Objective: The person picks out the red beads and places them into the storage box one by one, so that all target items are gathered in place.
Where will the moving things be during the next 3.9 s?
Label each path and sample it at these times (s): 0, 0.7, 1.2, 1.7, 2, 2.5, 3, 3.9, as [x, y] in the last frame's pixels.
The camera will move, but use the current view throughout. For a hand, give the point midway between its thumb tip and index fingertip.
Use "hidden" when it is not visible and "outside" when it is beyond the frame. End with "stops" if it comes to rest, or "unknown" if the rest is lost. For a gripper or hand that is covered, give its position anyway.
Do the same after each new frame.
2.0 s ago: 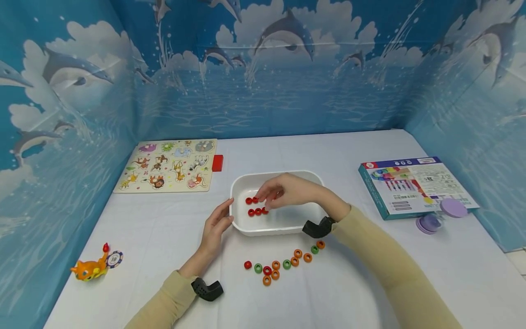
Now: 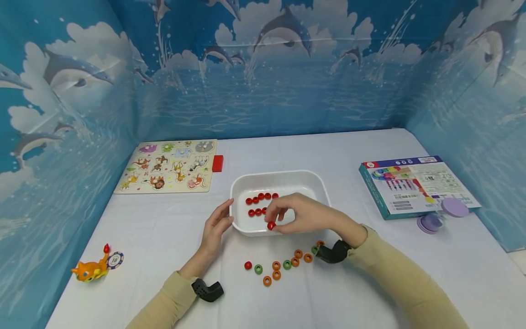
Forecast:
red bead: [271, 225] [269, 200] [271, 208] stops
red bead: [247, 265] [247, 265] [247, 265] [247, 265] [247, 265] [247, 265] [248, 262] [274, 193]
right hand: [278, 227] [276, 199] [276, 206] [273, 202] [260, 240] [249, 269] [253, 265] [279, 195]

